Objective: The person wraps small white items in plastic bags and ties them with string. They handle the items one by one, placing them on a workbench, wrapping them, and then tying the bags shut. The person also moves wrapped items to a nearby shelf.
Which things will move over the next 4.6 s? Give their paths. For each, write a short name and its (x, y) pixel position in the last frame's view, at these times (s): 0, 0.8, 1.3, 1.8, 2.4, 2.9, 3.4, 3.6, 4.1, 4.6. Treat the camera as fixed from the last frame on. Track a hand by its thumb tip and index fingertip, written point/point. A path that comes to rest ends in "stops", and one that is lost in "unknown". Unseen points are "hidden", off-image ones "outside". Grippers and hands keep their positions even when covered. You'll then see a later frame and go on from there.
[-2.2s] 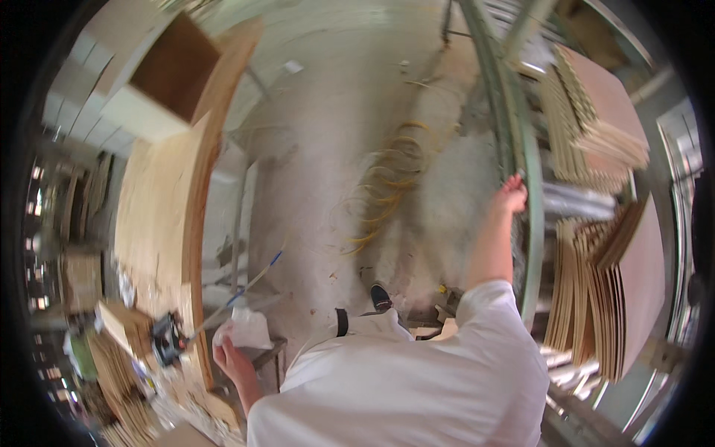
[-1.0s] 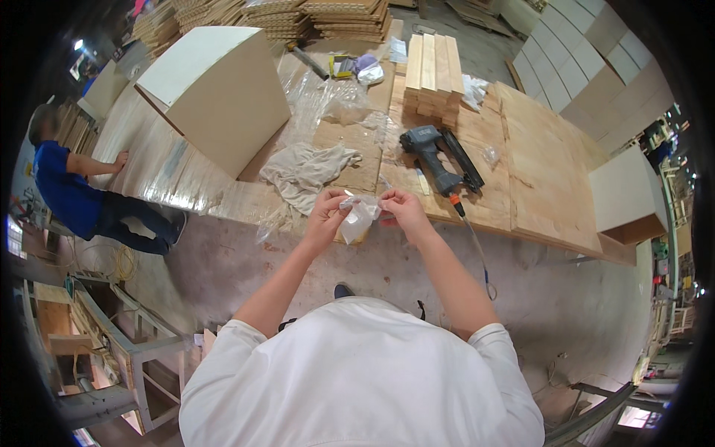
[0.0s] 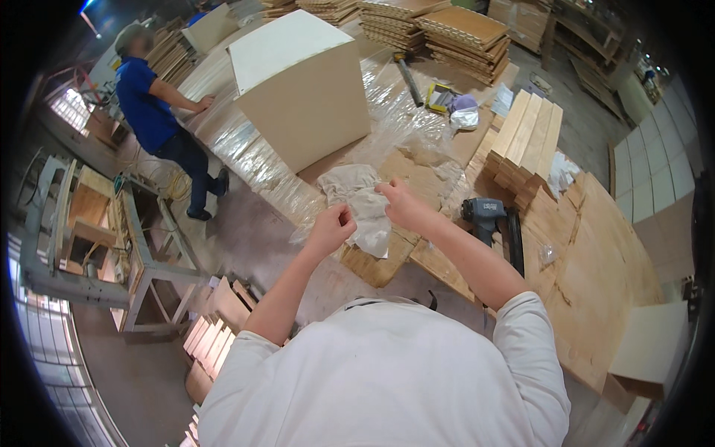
small clear plastic bag with white contents: (370, 229) (362, 234) (369, 234) (366, 236) (370, 235) (368, 240) (363, 242) (359, 239) (369, 240) (374, 244)
left hand: (353, 222)/(347, 224) (334, 215)/(335, 209) (353, 226)/(349, 219) (355, 226)/(349, 217) (363, 224)/(396, 239) (357, 227)/(356, 241) (362, 226)/(364, 238) (355, 233)/(350, 245) (364, 237)/(359, 229) (364, 240)/(362, 233)
right hand: (391, 204)/(379, 188) (377, 220)/(369, 204) (381, 214)/(380, 205) (374, 225)/(369, 208) (368, 227)/(363, 217) (402, 221)/(385, 219) (414, 206)/(378, 212) (392, 224)/(376, 237) (383, 222)/(368, 216) (371, 221)/(372, 224)

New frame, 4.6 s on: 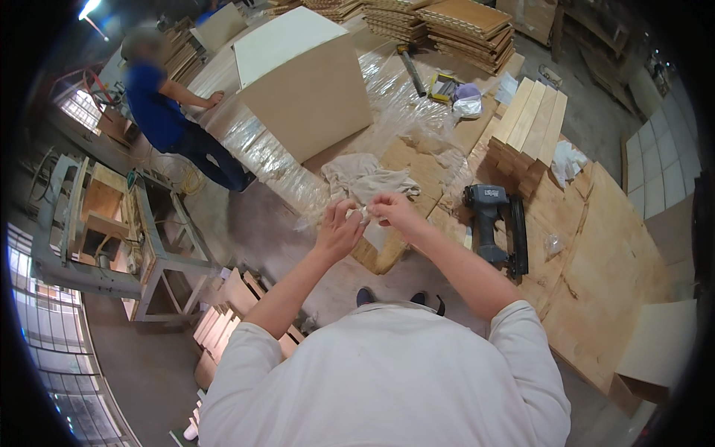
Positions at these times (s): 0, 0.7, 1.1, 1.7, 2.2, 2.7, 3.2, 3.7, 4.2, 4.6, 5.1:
small clear plastic bag with white contents: (372, 229) (362, 228) (361, 226) (360, 221) (361, 230) (347, 225) (338, 233) (329, 239) (319, 241) (314, 249) (329, 259)
left hand: (363, 225)/(361, 218) (352, 229)/(347, 229) (359, 214)/(359, 209) (367, 222)/(368, 208) (364, 211)/(372, 215) (353, 211)/(361, 212) (349, 215)/(357, 216) (340, 222)/(348, 225) (329, 223)/(337, 226) (328, 214)/(332, 221) (338, 223)/(347, 222)
right hand: (369, 206)/(370, 209) (395, 174)/(392, 183) (364, 217)/(366, 214) (365, 219)/(363, 216) (358, 213)/(349, 210) (357, 183)/(362, 194) (352, 198)/(356, 207) (353, 204)/(356, 209) (338, 210)/(339, 220) (330, 228)/(337, 233) (327, 234)/(334, 225)

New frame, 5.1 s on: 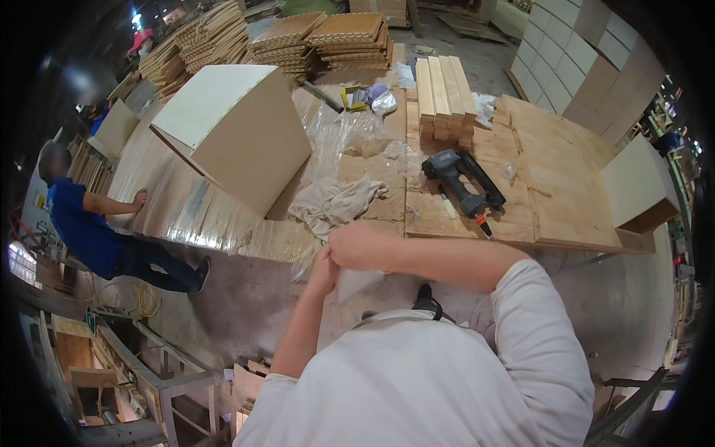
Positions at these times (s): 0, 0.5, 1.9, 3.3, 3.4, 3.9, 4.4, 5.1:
small clear plastic bag with white contents: (355, 279) (370, 200) (401, 89) stops
off-white cloth rag: (332, 202) (332, 202) (345, 207) (454, 220) (454, 237) (425, 235) (435, 244) (391, 232)
left hand: (341, 246)/(347, 241) (352, 183)/(370, 183) (352, 182)/(344, 180) (464, 228)/(453, 202) (464, 224)/(459, 213) (407, 223)/(427, 218) (425, 226)/(435, 222) (368, 212)/(387, 207)
right hand: (342, 257)/(341, 247) (439, 225)/(434, 214) (456, 203)/(455, 202) (438, 225)/(427, 214) (443, 230)/(433, 216) (442, 277)/(441, 241) (444, 281)/(429, 257) (422, 307)/(401, 286)

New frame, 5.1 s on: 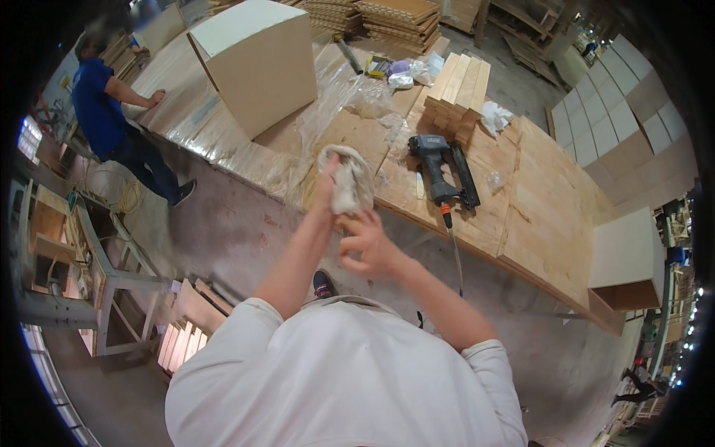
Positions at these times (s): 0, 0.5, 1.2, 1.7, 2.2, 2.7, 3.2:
off-white cloth rag: (349, 179) (375, 198) (368, 170) (357, 179) (351, 177) (348, 164) (328, 144)
left hand: (334, 153)/(354, 156) (357, 172)/(378, 179) (365, 195)/(360, 184) (349, 179)/(358, 184) (328, 160)/(341, 168) (350, 167)/(359, 163) (312, 120)/(342, 127)
right hand: (348, 256)/(334, 224) (383, 192)/(376, 189) (379, 188)/(381, 174) (380, 186)/(386, 183) (381, 181)/(387, 181) (349, 166)/(336, 164) (325, 156)/(335, 143)

